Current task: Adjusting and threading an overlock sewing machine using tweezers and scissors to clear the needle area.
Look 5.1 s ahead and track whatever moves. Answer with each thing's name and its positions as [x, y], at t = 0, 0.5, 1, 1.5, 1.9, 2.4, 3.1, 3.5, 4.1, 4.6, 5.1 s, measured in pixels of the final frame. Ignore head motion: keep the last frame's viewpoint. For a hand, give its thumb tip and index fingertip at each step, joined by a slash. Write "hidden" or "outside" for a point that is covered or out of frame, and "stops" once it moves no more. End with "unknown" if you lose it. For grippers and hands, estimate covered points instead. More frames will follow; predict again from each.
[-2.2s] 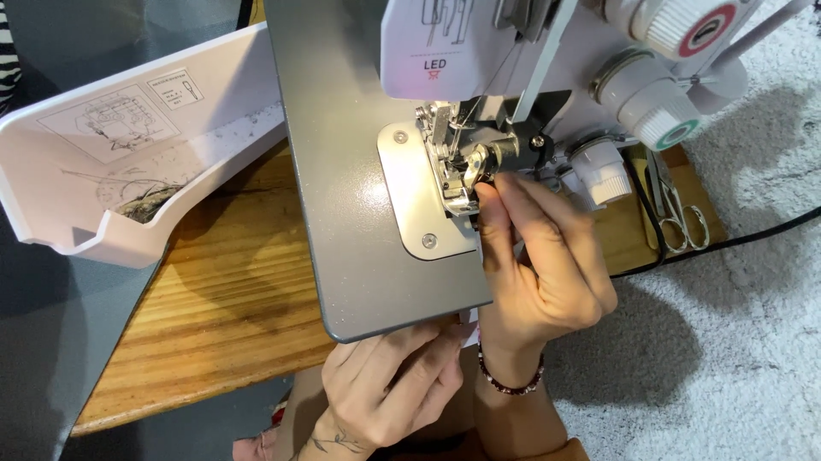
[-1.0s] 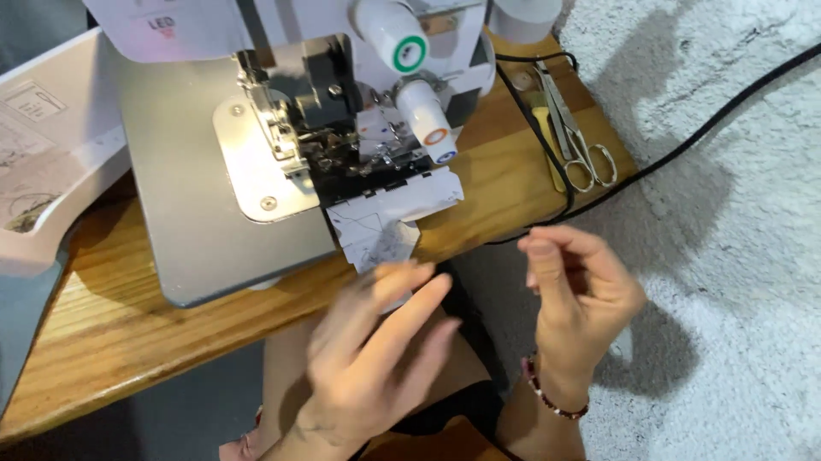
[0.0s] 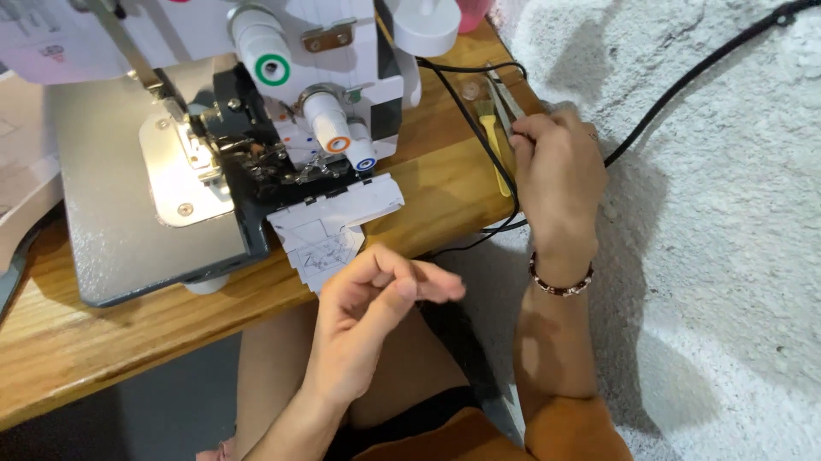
curved metal tweezers: [503, 113] [552, 136] [554, 278] [472, 321] [443, 316] [382, 266] [345, 179] [343, 177] [336, 179] [331, 174] [333, 191]
left hand: [410, 280]/[413, 298] [428, 289]/[437, 297] [403, 283]/[414, 277] [366, 281]/[375, 273] [343, 282]/[356, 270] [252, 334]/[243, 309] [187, 279]/[199, 282] [194, 280]/[201, 286] stops
right hand: [521, 136]/[514, 130] [540, 125]/[543, 120] [590, 302]/[607, 287] [461, 321]/[508, 323] [428, 315]/[480, 320] [381, 263]/[416, 267] [350, 165]/[369, 176] [349, 163]/[368, 171] [344, 168]/[359, 179] [336, 167]/[351, 177] [329, 187]/[355, 193]

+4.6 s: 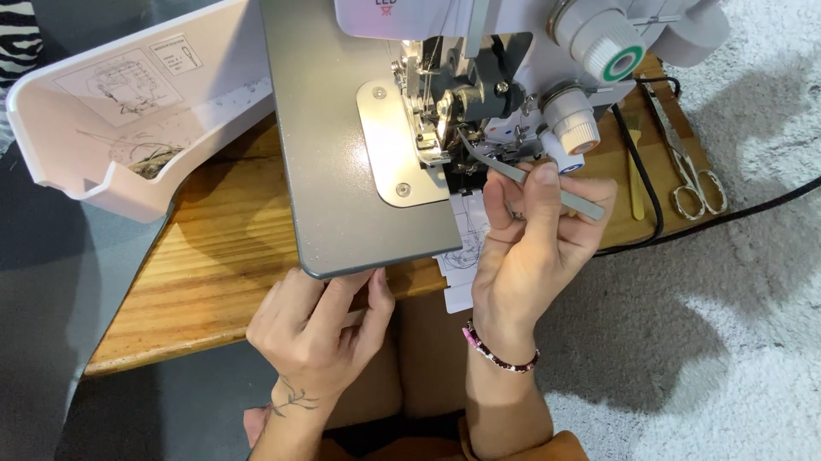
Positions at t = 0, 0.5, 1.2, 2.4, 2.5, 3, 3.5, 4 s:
curved metal tweezers: [527, 179] [542, 201] [541, 217] [538, 212] [539, 212] [548, 213] [590, 217] [547, 186]
left hand: [372, 264]/[371, 271] [371, 266]/[368, 268] [370, 267]/[369, 272] [370, 269]/[367, 272] [370, 269]/[367, 273] [370, 269]/[369, 275] [372, 268]/[371, 273] [369, 268]/[368, 296]
right hand: [550, 176]/[553, 186] [553, 197]/[573, 208] [549, 217]/[580, 229] [544, 200]/[571, 214] [549, 200]/[572, 215] [551, 197]/[579, 214] [571, 210]/[633, 244] [562, 172]/[601, 220]

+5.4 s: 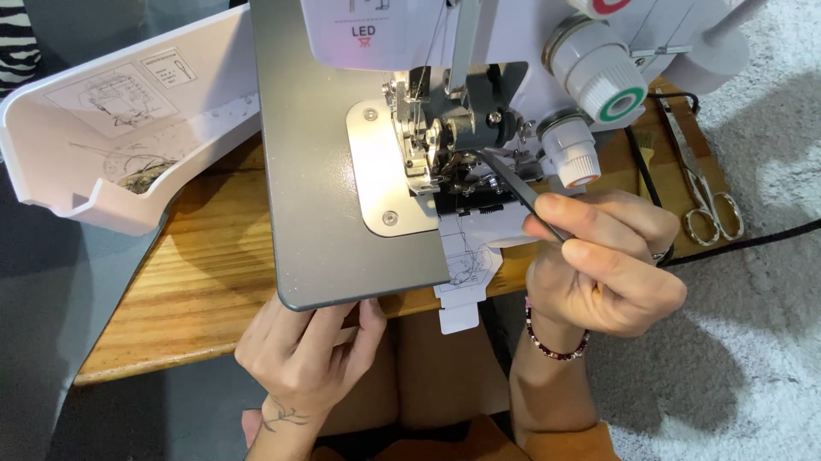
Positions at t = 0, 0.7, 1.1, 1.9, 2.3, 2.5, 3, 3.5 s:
curved metal tweezers: [539, 209] [539, 207] [541, 204] [520, 198] [494, 210] [482, 201] [494, 214] [567, 253]
left hand: [354, 291]/[353, 317] [358, 289]/[354, 315] [358, 288]/[351, 316] [262, 285]/[277, 336] [360, 61]/[315, 71] [338, 64]/[329, 62] [385, 72]/[389, 42] [343, 55]/[334, 81]
right hand: [546, 218]/[595, 253] [549, 214]/[599, 249] [560, 202]/[599, 243] [520, 187]/[555, 232] [527, 162]/[500, 219] [458, 169]/[480, 215] [484, 215]/[485, 228] [595, 277]/[621, 288]

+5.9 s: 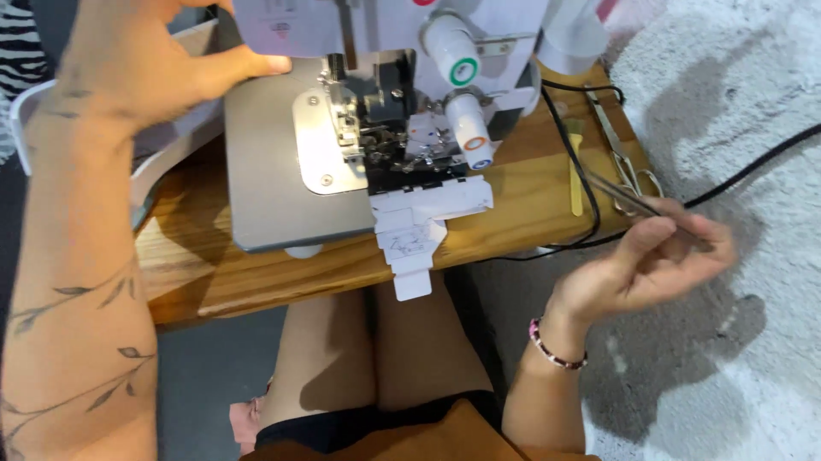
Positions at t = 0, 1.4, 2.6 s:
curved metal tweezers: [645, 210] [531, 154] [530, 150]
left hand: [271, 57]/[226, 39] [248, 7]/[199, 4] [189, 1]/outside
right hand: [665, 221]/[680, 223] [534, 172]/[533, 170] [547, 209]/[524, 197]

